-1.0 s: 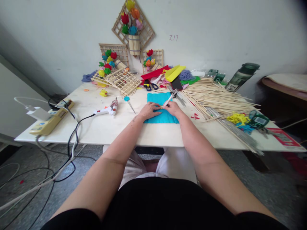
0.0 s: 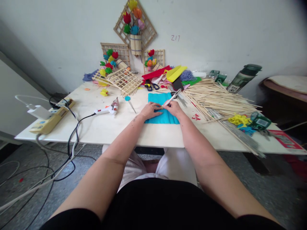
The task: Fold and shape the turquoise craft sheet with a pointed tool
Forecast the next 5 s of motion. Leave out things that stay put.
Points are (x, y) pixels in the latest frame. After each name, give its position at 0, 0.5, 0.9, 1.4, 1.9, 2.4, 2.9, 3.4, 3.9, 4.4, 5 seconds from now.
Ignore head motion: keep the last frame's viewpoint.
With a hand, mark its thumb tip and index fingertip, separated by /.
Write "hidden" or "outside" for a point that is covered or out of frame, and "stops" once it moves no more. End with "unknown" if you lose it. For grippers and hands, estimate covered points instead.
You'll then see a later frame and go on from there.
left hand: (162, 113)/(163, 109) (162, 114)/(162, 109) (162, 114)/(162, 109) (161, 114)/(162, 109) (162, 114)/(162, 109) (161, 114)/(161, 100) (161, 114)/(160, 99) (161, 114)/(160, 99) stops

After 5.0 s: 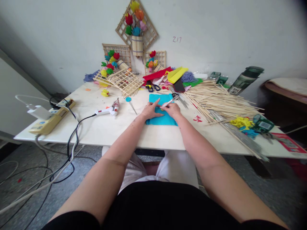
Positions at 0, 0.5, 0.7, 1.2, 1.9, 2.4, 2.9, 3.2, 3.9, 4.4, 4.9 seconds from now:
small yellow disc: hidden (163, 109) (163, 109) (161, 109) (160, 109) (159, 108) (156, 106) (155, 105) (151, 103) (152, 108) (152, 106)
left hand: (162, 115)/(160, 99) (162, 115)/(160, 99) (162, 115)/(161, 99) (162, 112)/(161, 104) (161, 111)/(160, 110) (159, 109)/(158, 110) (153, 110)/(153, 110) (157, 108)/(157, 109) (151, 105)/(152, 105) (150, 109)/(151, 109) (150, 107)/(151, 106)
right hand: (161, 107)/(162, 106) (162, 106)/(163, 107) (162, 105)/(163, 106) (164, 103)/(164, 105) (165, 103)/(165, 104) (165, 104)/(165, 105) (165, 104)/(165, 104) (167, 100)/(166, 98) (160, 104)/(158, 103) (161, 105)/(158, 102) (161, 99)/(160, 99)

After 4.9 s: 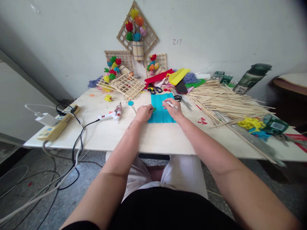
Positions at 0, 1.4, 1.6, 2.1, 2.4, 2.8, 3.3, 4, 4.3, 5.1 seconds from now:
white pen: (171, 105) (168, 109) (167, 109) (169, 109) (166, 111) (166, 112) (169, 110) (167, 110) stops
left hand: (152, 110)/(153, 109) (154, 112)/(154, 111) (154, 112)/(154, 112) (155, 116)/(153, 111) stops
right hand: (163, 102)/(162, 101) (157, 108)/(156, 106) (157, 108)/(156, 106) (159, 108)/(158, 107) (156, 111)/(155, 110) (156, 111)/(154, 110) (159, 108)/(157, 107) (158, 110)/(157, 109) stops

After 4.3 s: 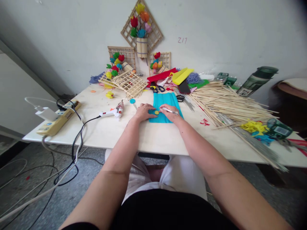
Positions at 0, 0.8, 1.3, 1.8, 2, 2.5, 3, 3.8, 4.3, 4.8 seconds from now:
white pen: (169, 111) (169, 111) (169, 111) (171, 108) (170, 107) (166, 110) (165, 109) (164, 100) (162, 101) (160, 101)
left hand: (156, 116)/(156, 110) (157, 116)/(155, 110) (157, 116)/(156, 110) (156, 117)/(155, 110) (156, 117)/(155, 110) (156, 117)/(156, 109) (158, 120)/(158, 114) (161, 121)/(158, 113) stops
right hand: (160, 109)/(159, 109) (161, 111)/(158, 110) (161, 110)/(158, 109) (162, 106)/(160, 103) (161, 107)/(158, 105) (159, 110)/(157, 109) (159, 109)/(157, 109) (156, 104)/(156, 105) (155, 106)/(156, 108) (154, 107)/(156, 109)

